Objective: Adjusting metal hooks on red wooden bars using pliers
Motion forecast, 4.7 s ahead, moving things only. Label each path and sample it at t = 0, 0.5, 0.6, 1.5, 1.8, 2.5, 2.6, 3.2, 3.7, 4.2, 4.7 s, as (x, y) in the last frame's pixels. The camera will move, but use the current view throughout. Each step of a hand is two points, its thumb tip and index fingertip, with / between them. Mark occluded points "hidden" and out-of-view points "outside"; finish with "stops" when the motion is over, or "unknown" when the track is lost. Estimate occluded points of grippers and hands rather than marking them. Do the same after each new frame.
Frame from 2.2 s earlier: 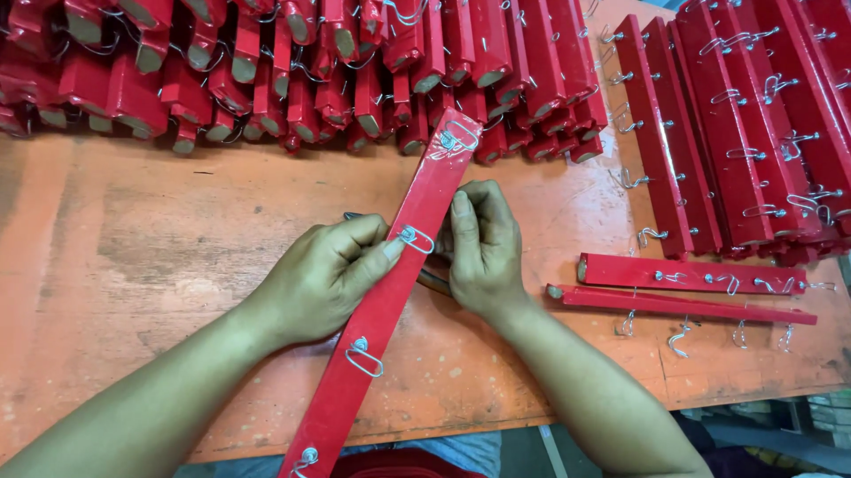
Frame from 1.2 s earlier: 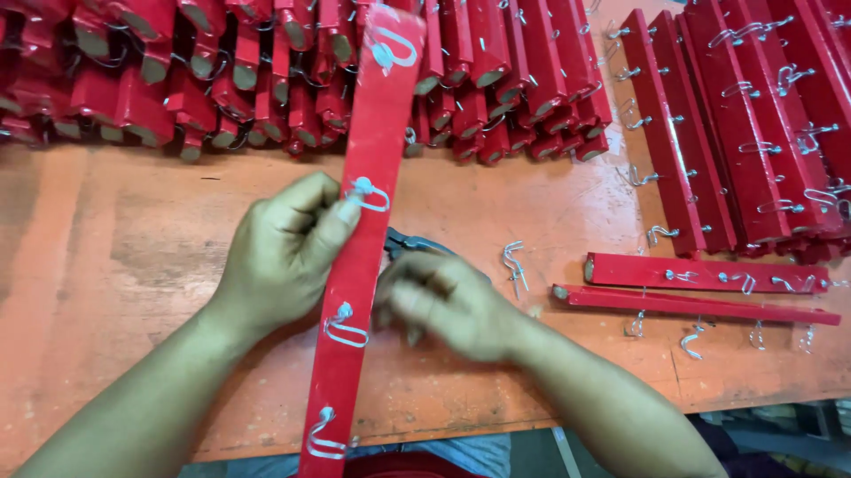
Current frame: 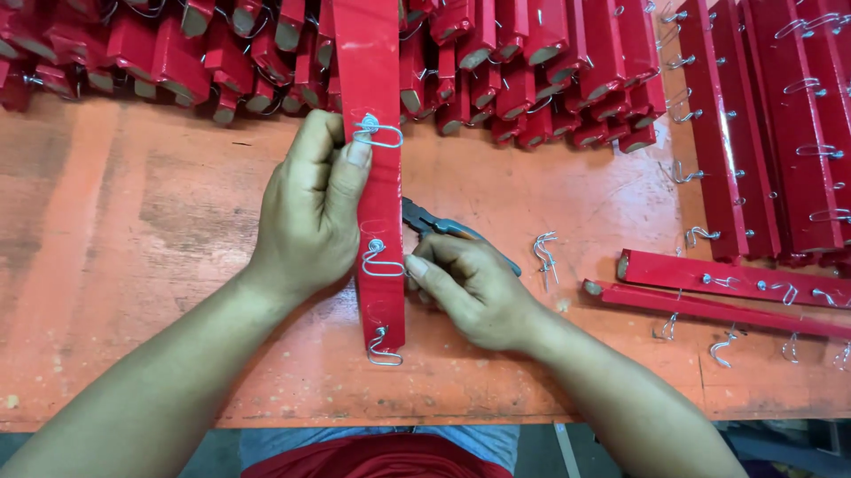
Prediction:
red wooden bar with metal hooks: (374, 139) (360, 131) (362, 133) (368, 134) (366, 131) (358, 129) (364, 131) (360, 128) (360, 129) (353, 125) (350, 126)
left hand: (361, 144)/(366, 151) (348, 140)/(357, 149) (349, 141)/(359, 153) (356, 144)/(359, 153) (352, 139)/(365, 159) (346, 139)/(359, 150) (354, 145)/(360, 159) (346, 139)/(362, 152) (346, 141)/(352, 154) (339, 132)/(357, 155) (334, 136)/(354, 154)
right hand: (410, 260)/(421, 293) (413, 276)/(415, 271) (416, 271)/(418, 282) (413, 261)/(420, 288) (422, 286)/(414, 276) (415, 280)/(413, 285) (415, 269)/(431, 294) (408, 292)/(410, 273) (411, 262)/(419, 291) (418, 292)/(410, 282) (416, 288)/(412, 288)

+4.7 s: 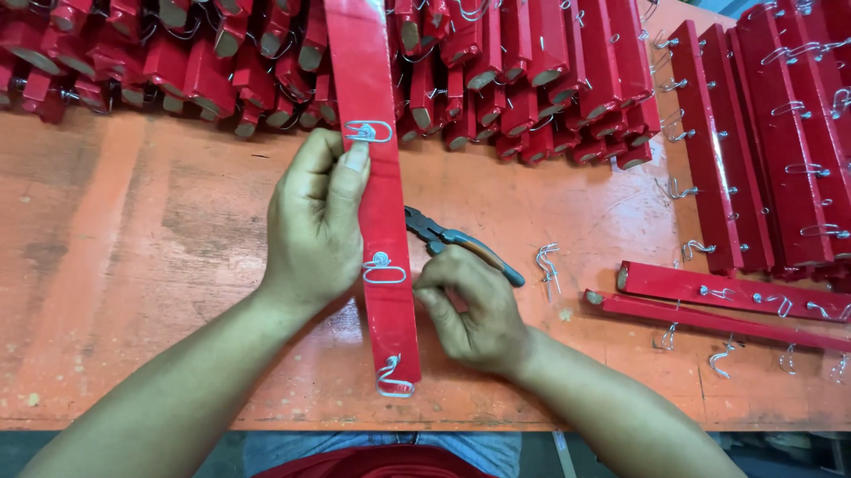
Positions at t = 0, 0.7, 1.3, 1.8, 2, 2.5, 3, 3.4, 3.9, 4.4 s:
red wooden bar with metal hooks: (370, 141) (378, 144) (378, 145) (380, 145) (388, 148) (306, 228) (398, 308) (426, 354) (493, 406) (594, 348)
left hand: (356, 150)/(372, 166) (365, 157)/(366, 171) (368, 158)/(368, 175) (366, 161)/(382, 169) (376, 165)/(394, 160) (430, 221)/(414, 193) (455, 261)/(451, 222) (449, 263)/(464, 231) (493, 286)/(500, 276) (549, 297)/(546, 292)
right hand: (428, 292)/(423, 293) (426, 276)/(425, 289) (424, 271)/(432, 295) (425, 276)/(417, 275) (420, 281)/(424, 272) (523, 203)/(517, 181) (492, 268)/(466, 323) (491, 308)/(459, 374) (493, 358)/(496, 380) (544, 424)/(557, 437)

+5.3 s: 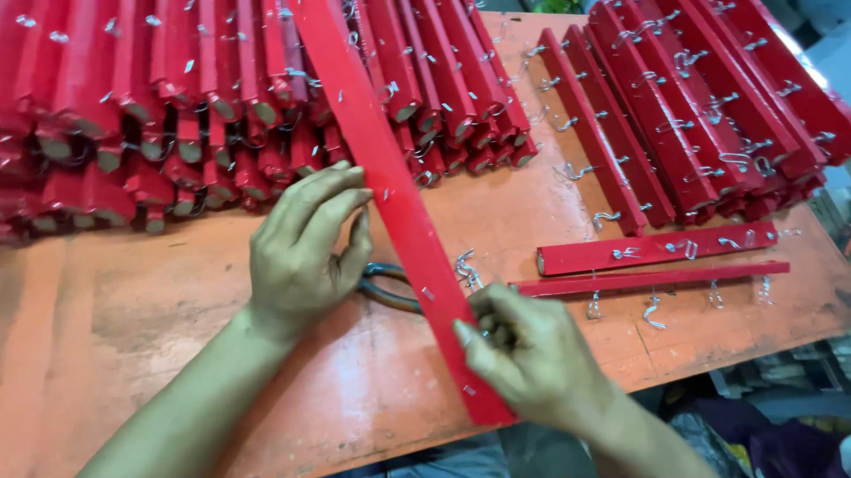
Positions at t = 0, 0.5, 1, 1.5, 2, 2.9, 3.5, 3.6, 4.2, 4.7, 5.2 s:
red wooden bar with metal hooks: (392, 193) (507, 6) (469, 11) (463, 3) (474, 30) stops
red wooden bar with metal hooks: (589, 123) (589, 123) (589, 123) (589, 123) (569, 85) (590, 108) (460, 212) (441, 227) (391, 311) (361, 337) (352, 345)
left hand: (362, 209)/(368, 191) (500, 140)/(502, 91) (503, 114)/(500, 68) (503, 116)/(498, 66) (555, 125)/(554, 78) (586, 126)/(600, 105) (455, 187)/(465, 180) (437, 226)/(452, 213) (349, 292)/(371, 301) (293, 209)/(284, 167) (114, 159)/(240, 117)
right hand: (459, 330)/(473, 331) (537, 108)/(559, 111) (500, 49)/(511, 64) (475, 35)/(495, 70) (574, 99)/(588, 97) (614, 110)/(616, 122) (484, 249)/(485, 256) (486, 218)/(469, 235) (396, 253)/(385, 260) (356, 312)/(344, 293) (330, 344)/(302, 280)

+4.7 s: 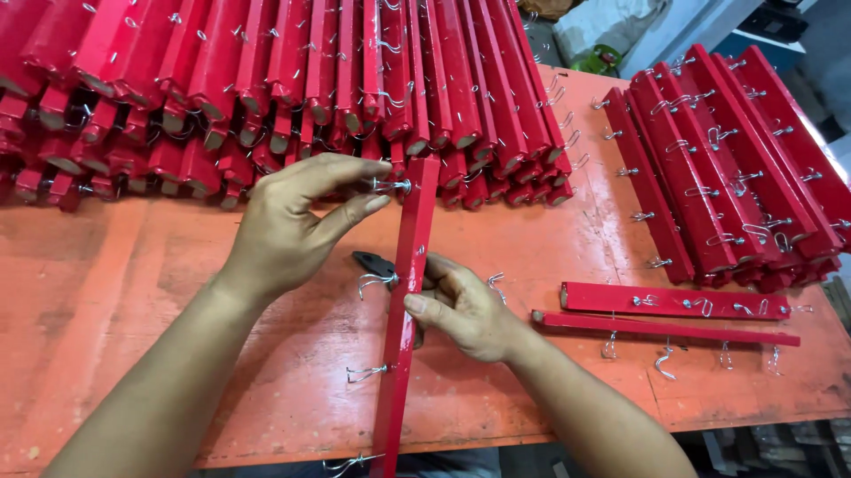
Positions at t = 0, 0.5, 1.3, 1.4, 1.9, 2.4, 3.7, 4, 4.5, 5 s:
red wooden bar with metal hooks: (403, 325) (387, 332) (357, 322) (355, 319) (365, 326) (361, 327) (352, 329) (358, 331) (365, 342) (361, 343)
pliers with dark blue and orange handles: (386, 271) (386, 271) (386, 271) (386, 271) (400, 277) (434, 250) (402, 277) (394, 297) (397, 320) (398, 323)
left hand: (388, 198)/(390, 163) (296, 133)/(369, 118) (371, 126)/(390, 187) (373, 131)/(389, 189) (389, 162)/(390, 191) (383, 163)/(387, 188) (367, 162)/(375, 187) (344, 119)/(379, 165) (288, 206)/(368, 199) (353, 222)/(388, 202)
right hand: (407, 299)/(396, 283) (390, 319)/(365, 264) (370, 328)/(353, 291) (377, 320)/(369, 300) (404, 313)/(423, 273) (448, 271)/(422, 251) (424, 266)/(396, 312) (396, 301)/(381, 317) (370, 365)/(374, 338) (369, 371)/(362, 302)

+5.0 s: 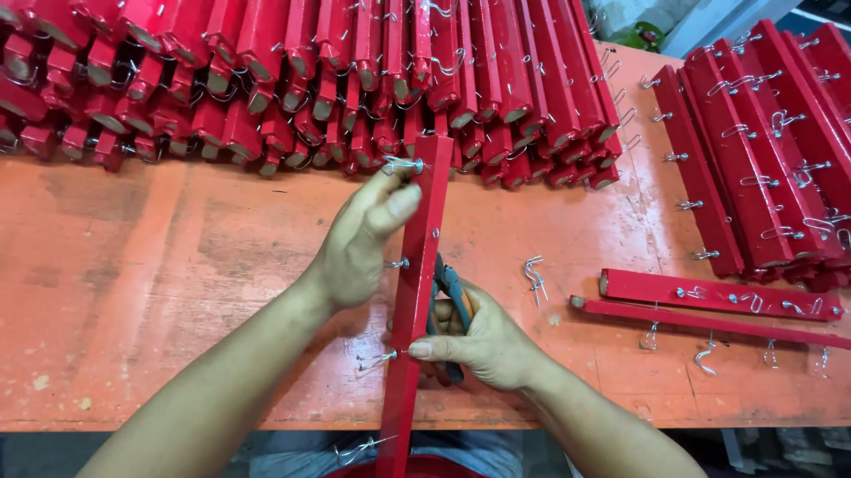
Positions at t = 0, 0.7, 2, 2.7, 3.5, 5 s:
red wooden bar with metal hooks: (411, 319) (407, 328) (405, 341) (395, 339) (389, 320) (446, 195)
pliers with dark blue and orange handles: (449, 300) (444, 317) (495, 305) (481, 299) (426, 323) (485, 194)
left hand: (411, 192)/(442, 173) (434, 235)/(432, 192) (441, 254)/(440, 209) (424, 248)/(423, 209) (376, 173)/(392, 191) (356, 110)/(452, 106)
right hand: (413, 347)/(403, 278) (414, 366)/(401, 307) (509, 313)/(481, 318) (485, 295)/(490, 328) (437, 317)/(402, 338) (447, 254)/(444, 221)

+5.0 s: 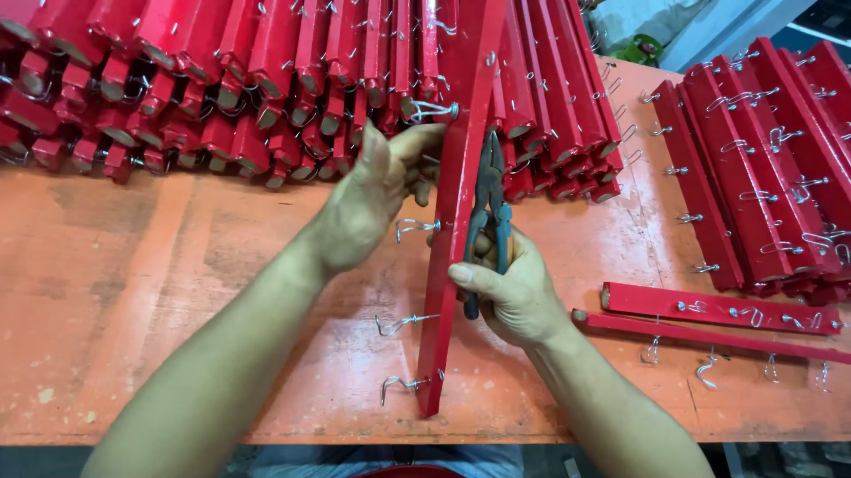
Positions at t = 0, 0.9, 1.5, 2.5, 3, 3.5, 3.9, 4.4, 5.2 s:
red wooden bar with metal hooks: (452, 212) (444, 210) (442, 216) (443, 217) (430, 216) (434, 211) (461, 232) (515, 213) (456, 305)
pliers with dark blue and orange handles: (491, 212) (483, 216) (536, 254) (520, 271) (465, 294) (486, 253) (547, 224) (566, 218) (492, 281)
left hand: (367, 134)/(459, 127) (440, 157)/(473, 124) (472, 195)/(480, 143) (472, 192)/(478, 143) (436, 160)/(454, 141) (399, 111)/(412, 116) (397, 184)/(390, 178) (429, 269)/(451, 303) (422, 197)/(436, 216)
right hand: (453, 272)/(449, 238) (442, 273)/(453, 224) (545, 267)/(531, 285) (527, 243)/(548, 312) (461, 300)/(454, 334) (441, 312)/(466, 254) (504, 309)/(506, 220) (575, 214)/(534, 193) (474, 299)/(451, 286)

